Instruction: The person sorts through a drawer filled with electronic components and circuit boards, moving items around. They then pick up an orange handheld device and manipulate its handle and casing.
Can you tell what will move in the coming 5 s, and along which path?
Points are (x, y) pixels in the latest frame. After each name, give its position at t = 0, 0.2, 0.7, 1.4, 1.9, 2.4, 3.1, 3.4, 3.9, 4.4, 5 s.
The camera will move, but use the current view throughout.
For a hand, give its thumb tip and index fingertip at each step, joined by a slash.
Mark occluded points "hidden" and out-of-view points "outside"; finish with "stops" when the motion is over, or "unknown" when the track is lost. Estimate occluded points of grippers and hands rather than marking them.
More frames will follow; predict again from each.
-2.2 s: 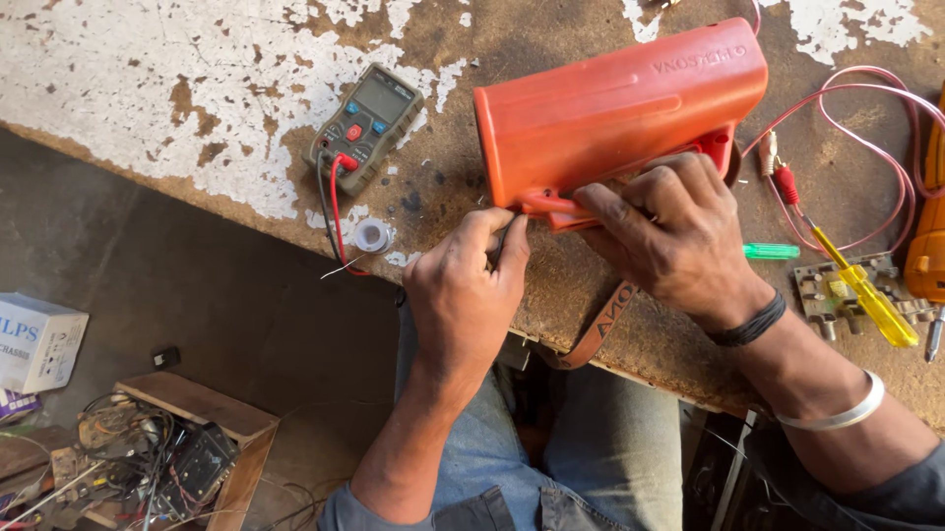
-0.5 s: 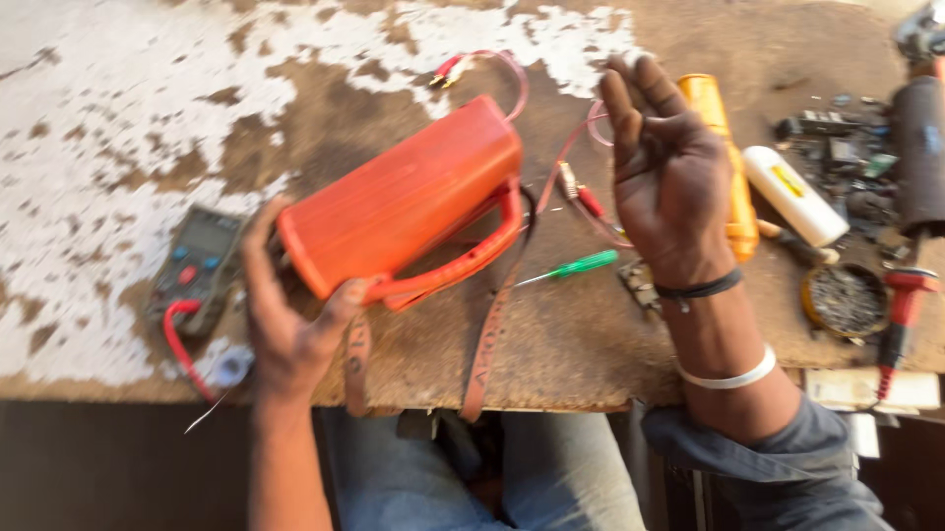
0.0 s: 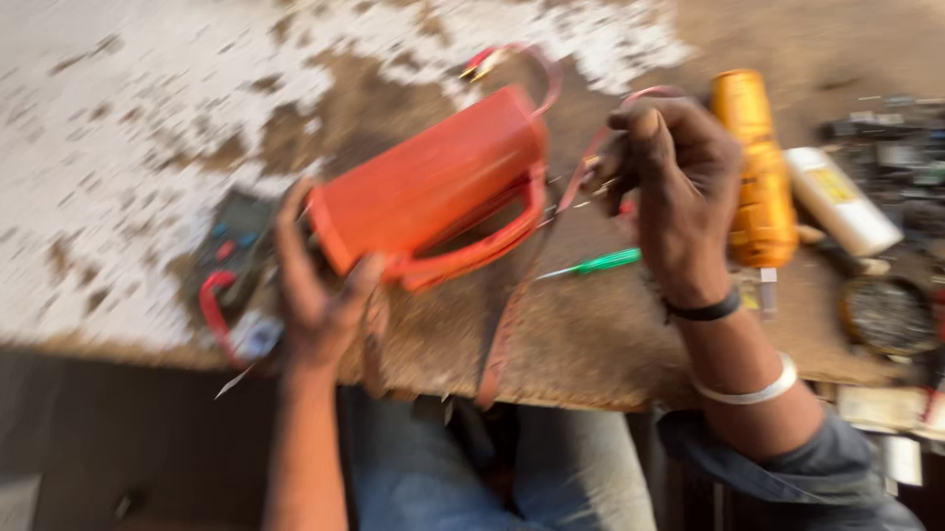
orange portable speaker with handle and strap: (428, 187) (438, 183) (432, 168) (427, 165) (422, 162) (431, 170) (420, 165) (415, 162) (417, 171) (418, 168) (427, 173)
left hand: (380, 249)/(302, 179) (430, 300)/(401, 244) (424, 260)/(397, 224) (428, 252)/(403, 218) (410, 255)/(327, 180) (392, 269)/(305, 158) (392, 257)/(294, 157) (387, 253)/(296, 155) (344, 271)/(284, 236) (451, 313)/(380, 255) (446, 287)/(391, 256)
right hand: (647, 120)/(621, 118) (525, 212)/(530, 180) (466, 245)/(456, 198) (454, 242)/(452, 191) (457, 245)/(460, 181) (461, 236)/(474, 198) (527, 184)/(526, 168) (524, 240)/(480, 232) (565, 224)/(531, 235) (479, 267)/(463, 227) (460, 258)/(451, 236)

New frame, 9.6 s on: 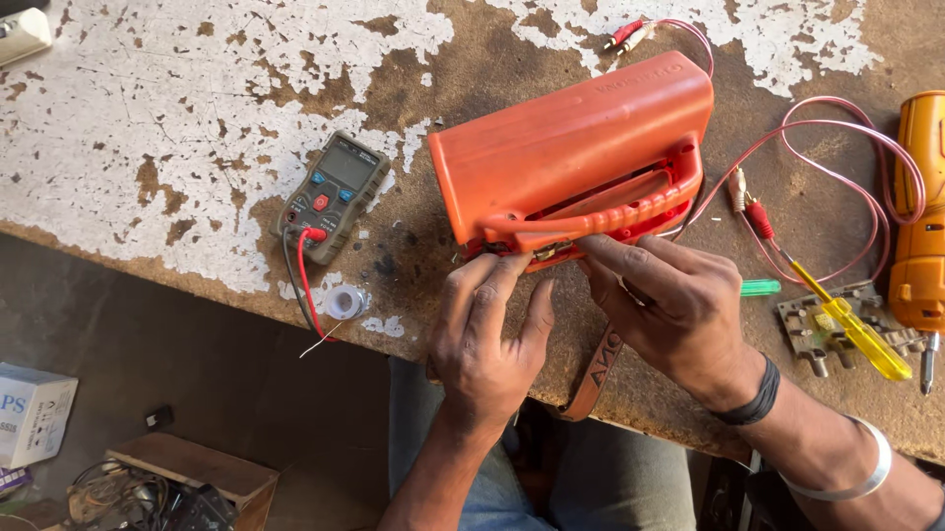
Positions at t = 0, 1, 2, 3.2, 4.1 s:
left hand: (549, 283)/(519, 252) (544, 283)/(516, 260) (542, 279)/(525, 268) (458, 276)/(434, 265) (499, 273)/(475, 275)
right hand: (595, 269)/(586, 228) (595, 274)/(583, 249) (598, 270)/(587, 248) (673, 217)/(701, 164) (591, 276)/(612, 218)

